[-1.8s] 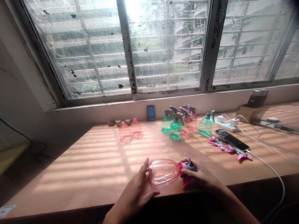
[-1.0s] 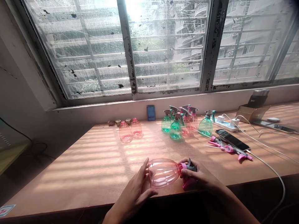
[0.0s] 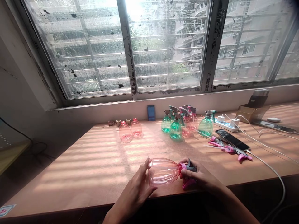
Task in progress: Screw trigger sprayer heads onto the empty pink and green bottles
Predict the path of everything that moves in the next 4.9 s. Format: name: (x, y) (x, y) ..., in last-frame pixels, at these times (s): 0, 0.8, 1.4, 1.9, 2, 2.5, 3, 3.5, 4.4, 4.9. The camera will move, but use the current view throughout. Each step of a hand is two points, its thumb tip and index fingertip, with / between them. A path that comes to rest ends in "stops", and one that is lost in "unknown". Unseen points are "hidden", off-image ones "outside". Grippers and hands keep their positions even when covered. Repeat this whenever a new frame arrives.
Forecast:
pink translucent bottle: (164, 172) (164, 172) (164, 172) (164, 172) (164, 173) (164, 170) (164, 169) (165, 174) (165, 177) (156, 168)
pink and grey trigger sprayer head: (189, 170) (189, 170) (189, 171) (189, 171) (189, 171) (189, 171) (189, 171) (190, 171) (190, 172) (182, 169)
left hand: (153, 187)/(147, 159) (154, 190)/(146, 158) (153, 188)/(146, 158) (154, 189)/(147, 158) (154, 188)/(148, 159) (154, 187)/(148, 158) (154, 187)/(149, 158) (153, 189)/(149, 160) (155, 194)/(150, 163) (142, 172)/(143, 157)
right hand: (181, 170)/(179, 167) (182, 170)/(180, 168) (181, 170)/(181, 170) (181, 169)/(182, 171) (181, 170)/(181, 171) (181, 169)/(181, 171) (181, 168)/(182, 172) (182, 167)/(184, 174) (182, 171)/(179, 168) (183, 163)/(179, 164)

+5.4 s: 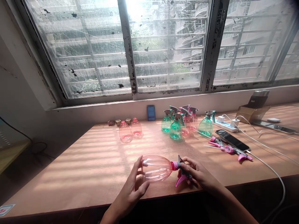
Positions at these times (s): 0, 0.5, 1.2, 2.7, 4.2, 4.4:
pink translucent bottle: (157, 169) (157, 169) (157, 168) (160, 176) (193, 133) (193, 133)
pink and grey trigger sprayer head: (183, 169) (183, 169) (183, 168) (184, 168) (199, 119) (199, 119)
pink translucent bottle: (125, 133) (125, 133) (125, 133) (125, 133) (125, 133) (129, 144)
pink and grey trigger sprayer head: (239, 154) (239, 154) (239, 154) (239, 154) (234, 151) (235, 154)
left hand: (146, 180)/(142, 157) (151, 182)/(143, 156) (151, 183)/(143, 155) (154, 194)/(153, 164) (127, 126)/(125, 123) (135, 139)/(130, 133)
right hand: (181, 164)/(178, 167) (181, 163)/(179, 168) (182, 163)/(179, 166) (184, 161)/(182, 167) (228, 148)/(226, 147) (233, 158)/(230, 155)

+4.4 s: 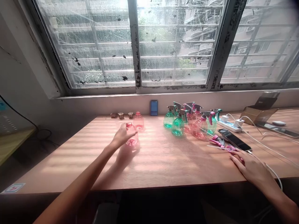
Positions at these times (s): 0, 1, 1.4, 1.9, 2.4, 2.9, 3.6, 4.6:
pink translucent bottle: (131, 136) (147, 158) (148, 157) (150, 156) (155, 155) (158, 156) (163, 161) (163, 162)
pink and grey trigger sprayer head: (235, 152) (195, 151) (195, 150) (197, 149) (179, 154) (183, 160) (187, 164) (188, 166)
left hand: (137, 131)/(133, 126) (153, 166)/(144, 148) (150, 165)/(145, 145) (151, 165)/(149, 145) (152, 163)/(156, 148) (156, 166)/(151, 147) (158, 174)/(151, 148) (158, 174)/(150, 148)
right hand: (233, 156)/(230, 153) (190, 155)/(190, 145) (189, 156)/(191, 145) (192, 155)/(194, 144) (174, 162)/(176, 147) (178, 156)/(175, 157) (179, 165)/(180, 160) (178, 167)/(178, 161)

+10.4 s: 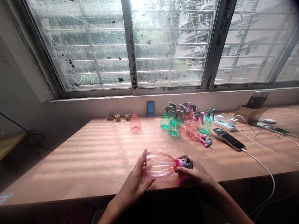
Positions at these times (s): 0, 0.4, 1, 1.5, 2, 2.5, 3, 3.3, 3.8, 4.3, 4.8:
left hand: (153, 177)/(145, 150) (157, 182)/(145, 149) (156, 181)/(147, 151) (156, 180)/(147, 150) (156, 182)/(146, 150) (156, 179)/(150, 153) (157, 176)/(151, 154) (154, 177)/(145, 150) (155, 179)/(146, 150) (154, 178)/(147, 150) (155, 180)/(148, 152)

